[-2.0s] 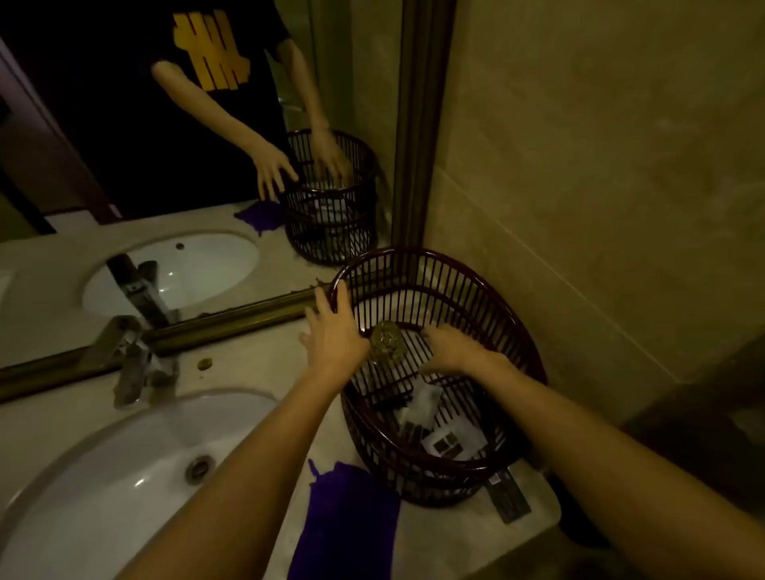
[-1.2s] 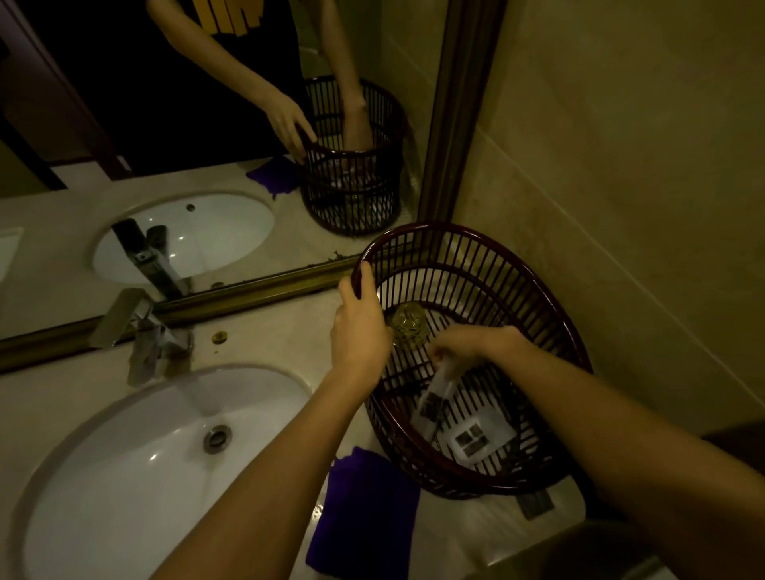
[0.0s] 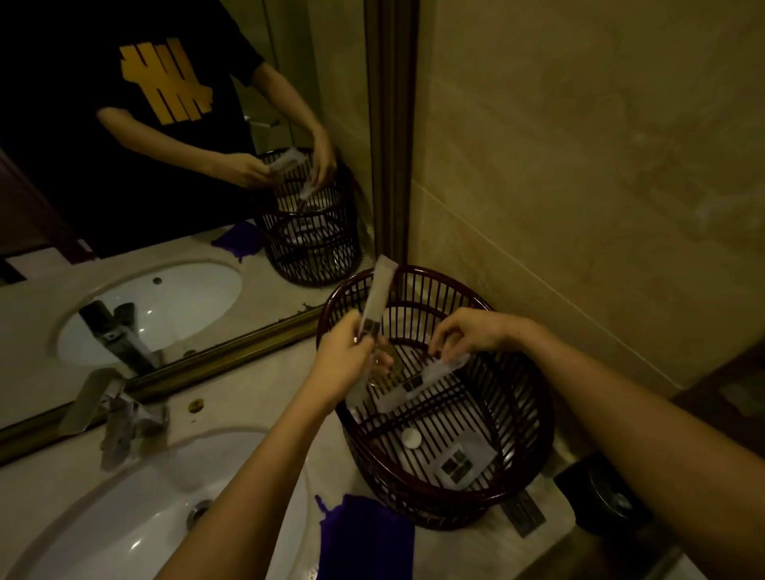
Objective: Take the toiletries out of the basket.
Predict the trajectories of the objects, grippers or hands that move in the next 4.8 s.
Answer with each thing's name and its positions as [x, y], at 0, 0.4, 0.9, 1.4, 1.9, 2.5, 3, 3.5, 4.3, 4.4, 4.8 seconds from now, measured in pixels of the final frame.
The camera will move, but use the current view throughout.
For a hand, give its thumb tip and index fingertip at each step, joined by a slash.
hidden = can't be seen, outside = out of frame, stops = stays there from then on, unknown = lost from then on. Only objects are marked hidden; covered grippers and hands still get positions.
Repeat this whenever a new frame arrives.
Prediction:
long white wrapped comb packet: [371, 326] [337, 343] [333, 354] [333, 355] [341, 375] [337, 361] [334, 361] [333, 362] hidden hidden hidden
long white wrapped toothbrush packet: [414, 383] [402, 409] [402, 409] [402, 409] [402, 409] [402, 409] [400, 406] [365, 321] [314, 379] stops
small square white sachet: [463, 460] [463, 460] [461, 468] [420, 393] [332, 348] [344, 358] [330, 344] [328, 347] [320, 344] stops
left hand: [372, 334]/[379, 329] [344, 329]/[363, 330] [341, 338]/[355, 340] [338, 332]/[359, 338] [335, 318]/[362, 316] [345, 344]/[358, 337] [344, 333]/[358, 335] [342, 318]/[356, 331] [347, 340]/[346, 341] stops
right hand: [446, 358]/[431, 353] [457, 391]/[444, 385] [448, 437]/[434, 416] [417, 373]/[419, 372] [335, 345]/[332, 316] [435, 398]/[433, 388] [439, 405]/[435, 389] [412, 357]/[417, 357] [410, 415]/[412, 406] [415, 431]/[413, 415] [412, 440]/[413, 428]

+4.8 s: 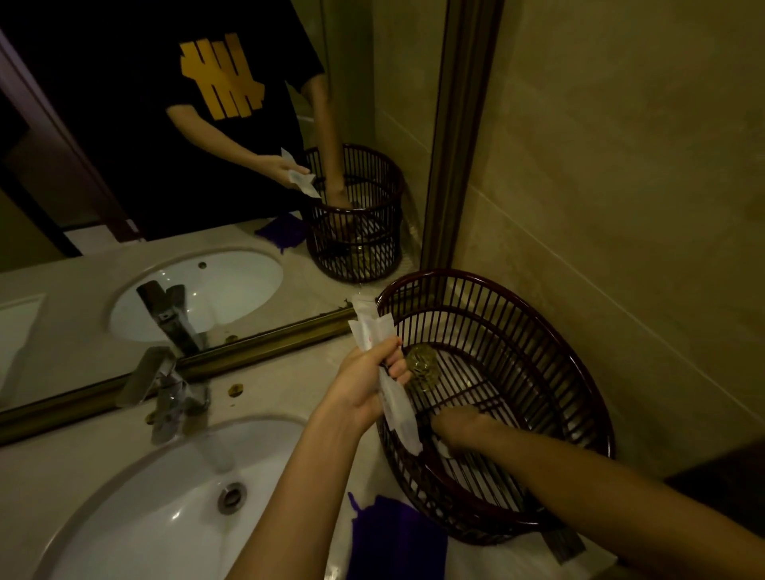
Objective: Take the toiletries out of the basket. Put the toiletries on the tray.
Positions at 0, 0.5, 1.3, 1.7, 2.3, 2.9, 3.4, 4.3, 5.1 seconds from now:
long white wrapped toothbrush packet: [387, 378] [379, 361] [404, 359] [422, 346] [434, 378] [260, 538] hidden outside outside
small round white soap: [443, 447] [425, 326] [382, 365] [391, 370] [384, 373] [265, 481] outside outside outside
yellow glass cup: [422, 366] [422, 366] [422, 366] [414, 359] [434, 356] [379, 391] outside outside outside
left hand: [400, 342]/[397, 345] [384, 313]/[405, 342] [401, 333]/[400, 336] [412, 364]/[400, 336] [404, 366]/[390, 339] [290, 460]/[270, 420] outside outside outside
right hand: [448, 448]/[448, 436] [432, 329]/[434, 318] [448, 308]/[455, 307] [411, 380]/[410, 336] [419, 375]/[436, 330] [366, 435]/[385, 331] outside/[47, 568] outside outside

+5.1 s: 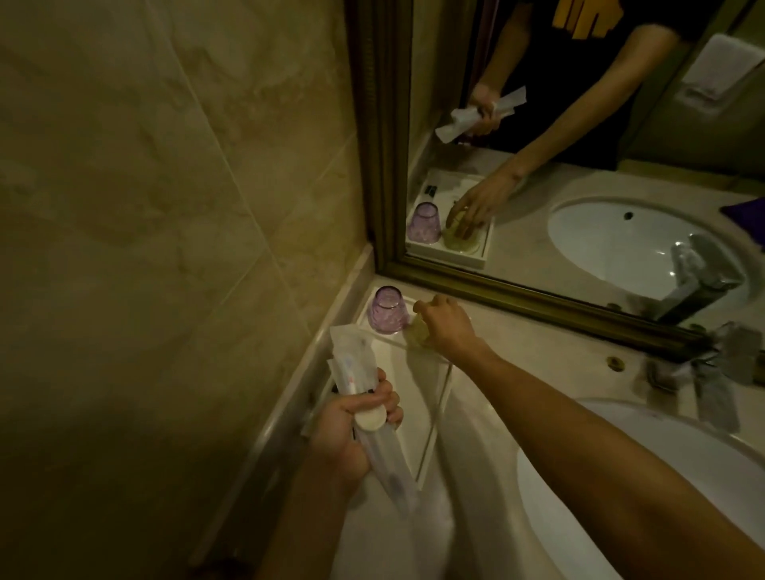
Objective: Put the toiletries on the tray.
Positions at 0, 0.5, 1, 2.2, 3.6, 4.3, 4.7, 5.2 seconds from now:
long white wrapped comb packet: hidden hidden hidden hidden [336, 406] [347, 399] [325, 404] [396, 402]
long white wrapped toothbrush packet: [373, 421] [372, 388] [385, 389] [374, 390] hidden hidden [370, 390] [370, 390]
small square white sachet: hidden hidden hidden hidden [346, 382] [419, 389] [424, 387] hidden
small round white soap: [371, 415] [368, 378] [385, 376] hidden hidden [406, 461] stops
left hand: [397, 399]/[388, 374] [374, 336]/[383, 348] [374, 337]/[404, 342] [374, 347]/[389, 359] [348, 362]/[373, 362] [358, 371]/[378, 369] [339, 379]/[361, 377] [410, 393]/[430, 400]
right hand: [424, 333]/[419, 306] [427, 320]/[433, 311] [381, 390]/[389, 374] [370, 427]/[387, 441] [388, 409]/[379, 417] [437, 393]/[438, 401] [436, 398]/[446, 405] [399, 344]/[405, 352]

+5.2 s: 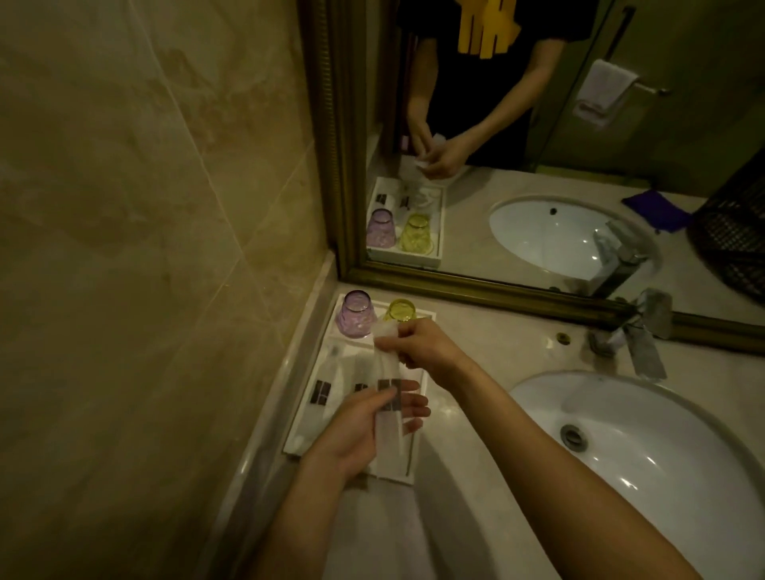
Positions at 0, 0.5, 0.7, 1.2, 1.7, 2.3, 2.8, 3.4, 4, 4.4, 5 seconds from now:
long white wrapped comb packet: [388, 395] [382, 405] [379, 405] stops
left hand: [397, 387]/[416, 391] [350, 440]/[357, 430] [358, 449]/[359, 432] [354, 459]/[341, 419] [377, 469]/[385, 425] [378, 465]/[370, 427] [384, 447]/[376, 415] [405, 394]/[409, 391] [398, 426]/[397, 403] [419, 434]/[409, 392] [373, 435]/[358, 397]
right hand: [379, 342]/[384, 350] [392, 373]/[399, 378] [393, 371]/[398, 359] [364, 393]/[353, 366] [395, 375]/[390, 357] [402, 381]/[409, 364] [402, 378]/[411, 369] [423, 343]/[429, 359] [415, 377]/[420, 370] [421, 385]/[406, 371] [366, 420]/[373, 369]

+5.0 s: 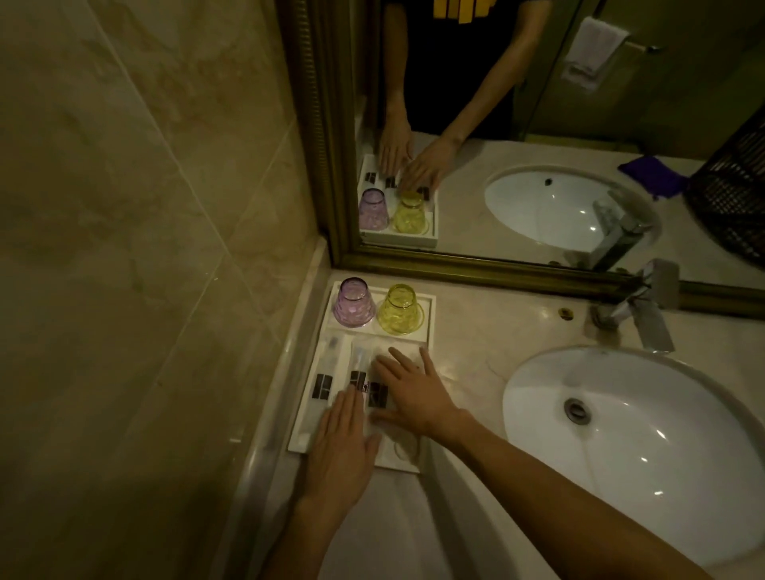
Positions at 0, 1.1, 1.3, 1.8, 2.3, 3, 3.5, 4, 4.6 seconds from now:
yellow glass cup: [399, 309] [399, 309] [399, 309] [399, 309] [399, 309] [399, 309] [399, 309] [409, 311] [415, 312]
left hand: [381, 428]/[361, 389] [389, 465]/[364, 410] [383, 463]/[361, 411] [386, 479]/[377, 427] [409, 491]/[405, 448] [419, 487]/[410, 451] [399, 358]/[391, 325] [399, 316]/[410, 284] [410, 316]/[418, 286]
right hand: [371, 412]/[375, 359] [380, 399]/[386, 349] [397, 378]/[406, 339] [419, 385]/[412, 372] [416, 388]/[415, 368] [418, 395]/[411, 363] [500, 372]/[497, 335] [411, 399]/[403, 363] [402, 412]/[392, 372]

